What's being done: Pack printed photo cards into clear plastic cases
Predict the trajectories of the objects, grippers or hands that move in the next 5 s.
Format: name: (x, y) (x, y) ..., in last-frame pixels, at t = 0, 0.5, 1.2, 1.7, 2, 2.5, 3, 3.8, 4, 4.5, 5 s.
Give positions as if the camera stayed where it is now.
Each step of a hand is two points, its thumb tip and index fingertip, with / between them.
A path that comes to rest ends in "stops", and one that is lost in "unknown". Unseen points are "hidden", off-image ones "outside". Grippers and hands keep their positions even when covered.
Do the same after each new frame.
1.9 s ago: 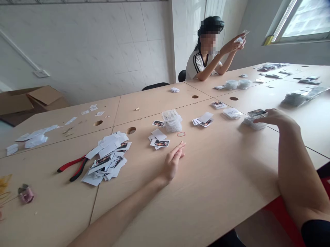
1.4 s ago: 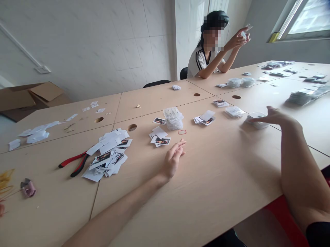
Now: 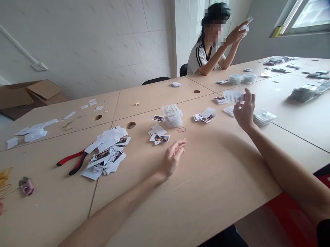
clear plastic case with purple contents: (234, 96) (180, 141) (183, 149) (184, 151) (183, 152) (181, 154) stops
printed photo card sticker: (162, 139) (162, 139) (162, 139) (162, 139) (162, 139) (160, 135) (162, 135) (160, 130) (162, 132) (159, 137) (156, 136)
left hand: (183, 147)/(189, 143) (183, 144)/(184, 140) (183, 152)/(175, 135) (184, 153)/(186, 146) (179, 150)/(183, 148) (172, 144)/(174, 141) (164, 142)/(167, 135) (157, 133)/(161, 130) (158, 138)/(163, 132) (157, 135)/(159, 133) (151, 132)/(151, 129)
right hand: (241, 103)/(243, 90) (192, 144)/(180, 145) (188, 161)/(176, 151) (191, 141)/(183, 143) (189, 143)/(184, 145) (188, 144)/(184, 145) (188, 144)/(183, 146) (187, 144)/(183, 145) (187, 144)/(183, 145) (164, 143)/(160, 143) (162, 141)/(161, 144)

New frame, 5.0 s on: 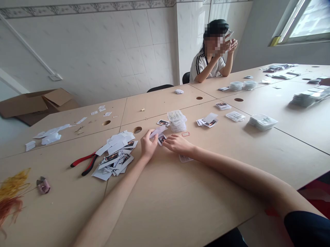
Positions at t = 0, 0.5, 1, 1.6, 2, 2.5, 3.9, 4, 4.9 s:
printed photo card sticker: (162, 139) (176, 133) (176, 139) (175, 134) (183, 136) stops
left hand: (157, 135)/(157, 133) (158, 138)/(159, 137) (164, 139)/(163, 133) (173, 142)/(168, 134) (178, 148)/(179, 141) (179, 149)/(182, 143) (180, 150)/(185, 143) stops
right hand: (168, 144)/(167, 147) (183, 137)/(180, 138) (184, 144)/(181, 145) (184, 146)/(175, 139) (180, 146)/(181, 146) (181, 147)/(183, 147) stops

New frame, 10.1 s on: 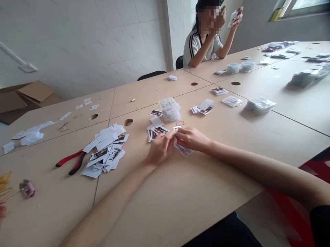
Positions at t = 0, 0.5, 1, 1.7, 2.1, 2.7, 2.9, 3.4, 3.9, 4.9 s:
left hand: (173, 140)/(176, 132) (174, 140)/(177, 132) (173, 139)/(174, 131) (174, 137)/(168, 129) stops
right hand: (176, 138)/(179, 139) (176, 138)/(179, 139) (176, 137)/(178, 139) (177, 135)/(175, 136) (178, 135)/(180, 139) (177, 135)/(180, 139) (177, 134)/(180, 138) (178, 134)/(179, 137) (179, 134)/(178, 136) (181, 130)/(180, 133)

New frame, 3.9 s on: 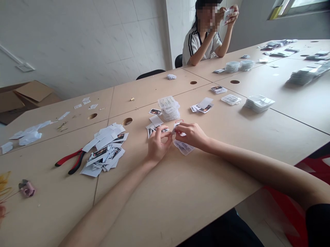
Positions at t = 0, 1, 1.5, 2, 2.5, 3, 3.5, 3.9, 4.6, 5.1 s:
white backing paper: hidden hidden hidden hidden hidden hidden hidden hidden (171, 127) (175, 138)
left hand: (172, 136)/(169, 129) (172, 135)/(168, 129) (172, 134)/(168, 129) (169, 133)/(165, 128) (171, 135)/(170, 130) (170, 134)/(169, 135) (169, 134)/(168, 134) (170, 134)/(168, 134) (167, 132)/(164, 131) (170, 134)/(174, 135)
right hand: (178, 133)/(178, 135) (181, 129)/(179, 131) (183, 127)/(181, 129) (187, 122)/(186, 125) (177, 130)/(178, 130) (179, 127)/(180, 129) (179, 125)/(182, 126) (181, 123)/(184, 125) (182, 120)/(184, 122) (183, 130)/(177, 131)

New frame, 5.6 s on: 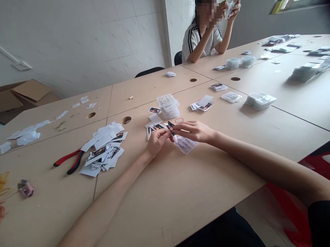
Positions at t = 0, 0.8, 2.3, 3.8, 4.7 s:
printed photo card sticker: (171, 128) (170, 126) (170, 128) (174, 126) (179, 122)
right hand: (180, 134)/(176, 135) (179, 133)/(174, 133) (177, 131)/(177, 135) (179, 126)/(179, 129) (180, 117)/(182, 124)

